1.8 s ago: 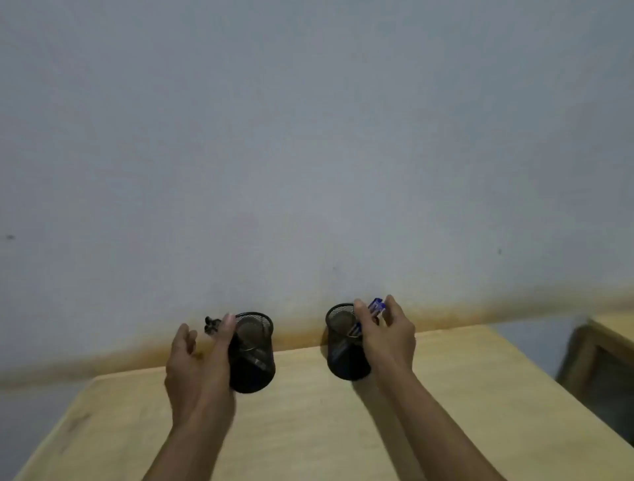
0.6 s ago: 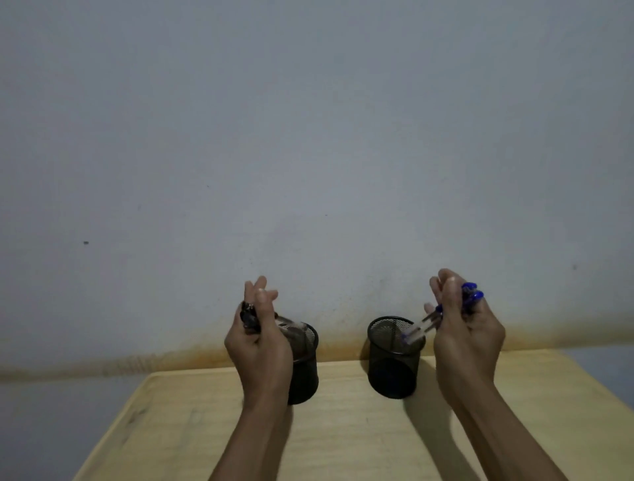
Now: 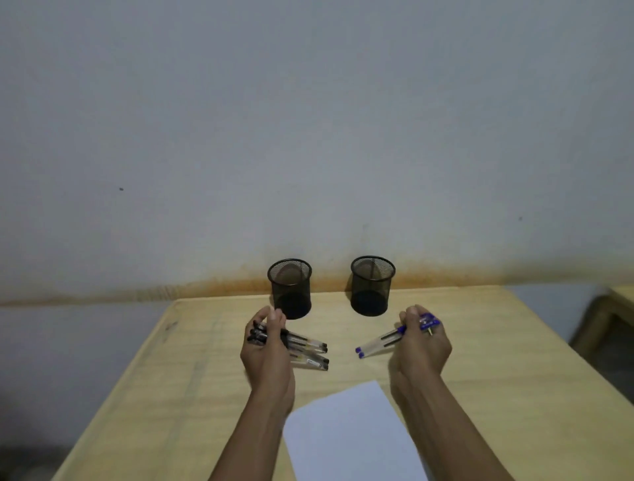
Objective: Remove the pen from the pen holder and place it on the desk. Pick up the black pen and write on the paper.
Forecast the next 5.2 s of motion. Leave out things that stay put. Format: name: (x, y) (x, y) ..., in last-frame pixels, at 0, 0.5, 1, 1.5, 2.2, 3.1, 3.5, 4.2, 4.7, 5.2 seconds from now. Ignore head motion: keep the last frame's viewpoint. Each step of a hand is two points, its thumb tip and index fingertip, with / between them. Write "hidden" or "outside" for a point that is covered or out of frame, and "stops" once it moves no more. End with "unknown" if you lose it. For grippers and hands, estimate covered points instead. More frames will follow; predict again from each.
bunch of black pens: (289, 347) (305, 358) hidden hidden hidden hidden hidden hidden hidden hidden
pair of blue pens: (396, 337) (407, 342) (411, 350) stops
black gel pen: hidden hidden (301, 347) (301, 347) (312, 334) (348, 379) (345, 369) (371, 354) (379, 392) (377, 411)
clear pen cap with black clip: hidden hidden hidden hidden hidden (303, 398) (300, 395) (219, 379) stops
left hand: (276, 313)/(274, 309) (284, 334)/(219, 330) (249, 362)/(207, 338) (238, 388)/(215, 367) (232, 391)/(214, 367) (306, 414)/(297, 394) (303, 396)/(309, 394) (225, 378)/(219, 377) (284, 433)/(274, 395) (305, 477)/(292, 443)
right hand: (408, 308)/(411, 306) (426, 319)/(461, 328) (389, 329)/(398, 313) (322, 335)/(323, 328) (311, 328)/(311, 320) (356, 362)/(349, 374) (330, 369)/(328, 372) (350, 353)/(347, 357) (354, 389)/(354, 391) (334, 418)/(340, 413)

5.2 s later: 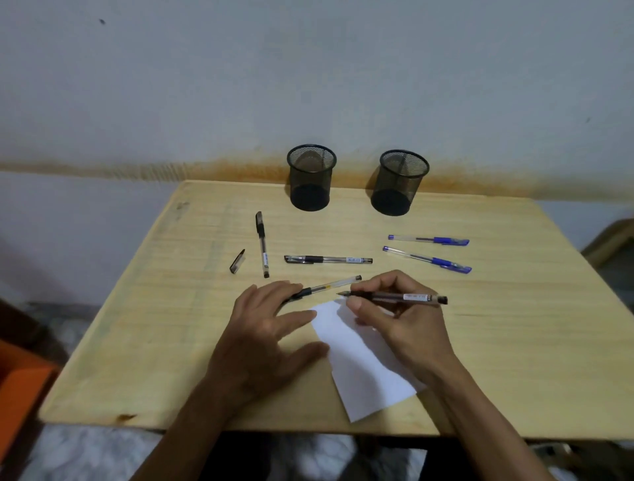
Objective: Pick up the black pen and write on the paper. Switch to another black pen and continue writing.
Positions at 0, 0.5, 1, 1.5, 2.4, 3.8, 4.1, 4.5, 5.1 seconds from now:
black gel pen: (393, 298) (364, 304) (361, 312) (363, 311) (364, 309) (385, 285) (401, 279) (404, 284) (386, 266)
clear pen cap with black clip: (238, 261) (238, 261) (238, 261) (238, 261) (238, 261) (238, 261) (238, 261) (241, 260) (304, 279)
left hand: (323, 342)/(311, 316) (318, 337)/(305, 305) (318, 337)/(305, 306) (319, 337)/(304, 306) (319, 335)/(304, 303) (323, 339)/(303, 309) (274, 277)/(264, 264) (240, 265)/(238, 265) (297, 281)/(310, 274)
right hand: (356, 298)/(363, 295) (326, 307)/(329, 305) (316, 309)/(335, 316) (319, 308)/(339, 315) (323, 310)/(343, 316) (340, 285)/(350, 281) (351, 275)/(355, 263) (364, 281)/(369, 272) (362, 268)/(363, 265)

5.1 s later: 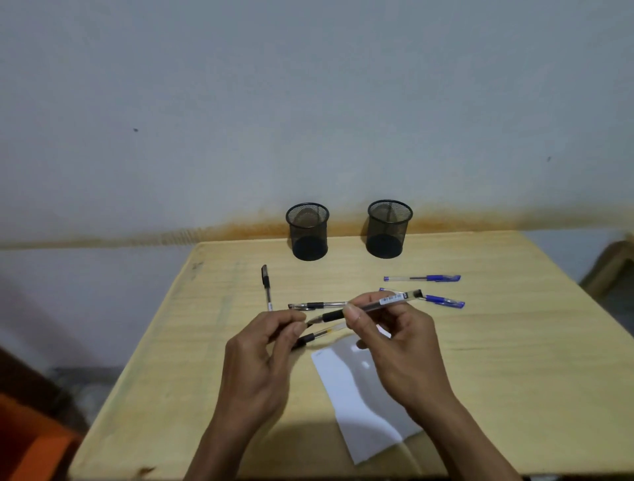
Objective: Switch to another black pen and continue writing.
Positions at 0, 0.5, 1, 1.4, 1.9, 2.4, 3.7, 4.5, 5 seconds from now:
black gel pen: (365, 307) (353, 309) (347, 308) (343, 317) (343, 272) (336, 280) stops
black gel pen: (325, 305) (325, 305) (325, 305) (325, 305) (325, 305) (321, 306) (365, 317) (370, 279) (388, 290)
clear pen cap with black clip: hidden hidden hidden hidden hidden hidden (318, 328) (288, 280) (293, 285)
left hand: (295, 327)/(305, 319) (303, 330)/(307, 321) (298, 321)/(306, 314) (305, 318)/(309, 306) (265, 337)/(255, 331) (266, 342)/(255, 337) (311, 332)/(315, 316) (287, 280)/(286, 285) (299, 281)/(289, 272)
right hand: (347, 310)/(348, 308) (337, 312)/(336, 311) (357, 307)/(391, 261) (344, 316)/(347, 312) (343, 269)/(349, 272) (313, 299)/(318, 297) (359, 324)/(360, 315) (363, 275)/(363, 277) (381, 283)/(376, 291)

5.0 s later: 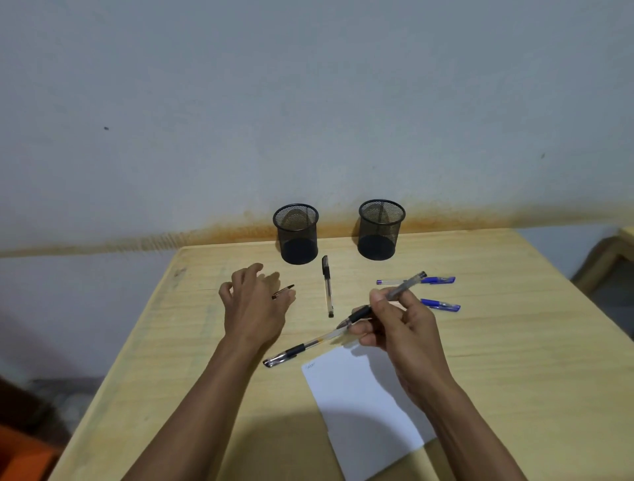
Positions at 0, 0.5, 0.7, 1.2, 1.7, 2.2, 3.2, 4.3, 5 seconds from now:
black gel pen: (382, 300) (379, 346) (377, 353) (368, 355) (368, 365) (369, 366) (374, 357) (407, 326) (418, 315)
left hand: (289, 288)/(278, 278) (312, 402)/(291, 365) (313, 409)/(302, 379) (312, 406)/(304, 379) (312, 411)/(303, 378) (314, 410)/(302, 379) (313, 412)/(302, 378) (293, 356)/(283, 336) (278, 290)/(287, 288)
right hand: (374, 292)/(370, 300) (335, 362)/(338, 358) (335, 371)/(337, 370) (325, 361)/(329, 355) (320, 365)/(336, 368) (320, 366)/(340, 369) (330, 360)/(351, 365) (355, 327)/(365, 322) (389, 313)/(387, 303)

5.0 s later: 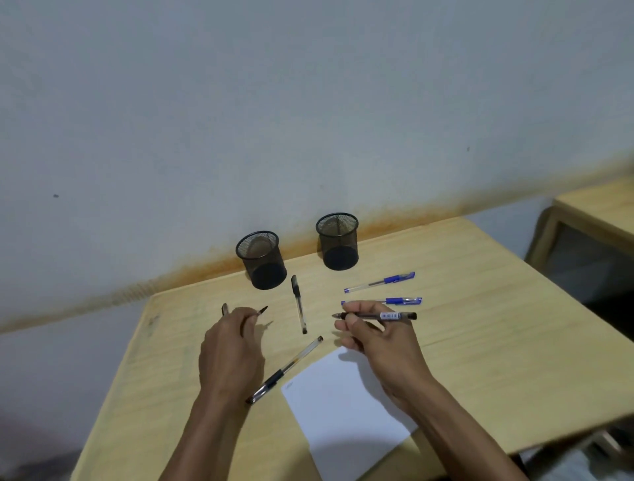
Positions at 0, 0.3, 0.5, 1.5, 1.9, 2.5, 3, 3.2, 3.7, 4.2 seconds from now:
black gel pen: (374, 316) (350, 314) (332, 333) (338, 335) (363, 341) outside outside outside hidden hidden
clear pen cap with black clip: (260, 312) (272, 352) (273, 375) (297, 360) (322, 355) hidden hidden hidden hidden hidden
left hand: (246, 319)/(256, 315) (262, 361)/(271, 354) (263, 380)/(277, 375) (291, 360)/(299, 352) (315, 358)/(327, 345) (629, 377)/(596, 317) (613, 386)/(575, 339) (613, 388)/(575, 341) (615, 390)/(576, 344) (552, 378)/(542, 353)
right hand: (350, 319)/(346, 310) (335, 320)/(333, 314) (316, 344)/(315, 340) (351, 329)/(375, 278) (353, 344)/(353, 332) outside outside outside outside (601, 350)/(605, 336)

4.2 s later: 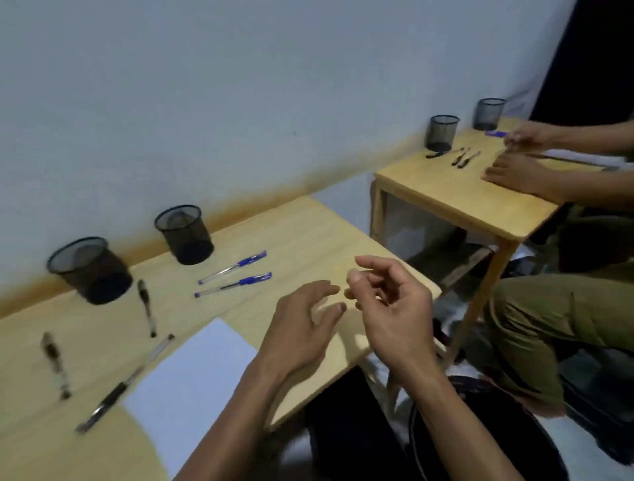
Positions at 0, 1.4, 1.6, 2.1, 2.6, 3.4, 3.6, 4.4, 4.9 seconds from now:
black gel pen: hidden (108, 353) (123, 346) (175, 294) (187, 302) (193, 343) (179, 351) (189, 358) (191, 352)
clear pen cap with black clip: hidden (45, 416) (69, 407) (53, 392) (99, 350) (95, 355) stops
left hand: (343, 306)/(340, 289) (53, 416)/(57, 397) (69, 405)/(82, 394) (58, 392)/(67, 389) (96, 345)/(97, 346) (137, 422)/(125, 406) (137, 420)/(125, 405) (131, 421)/(119, 403) (129, 418)/(120, 401)
right hand: (354, 273)/(355, 262) (74, 370)/(79, 364) (101, 348)/(105, 353) (153, 302)/(152, 310) (164, 307)/(162, 312) (153, 384)/(146, 377) (131, 384)/(128, 381) (134, 388)/(156, 379) (141, 386)/(155, 379)

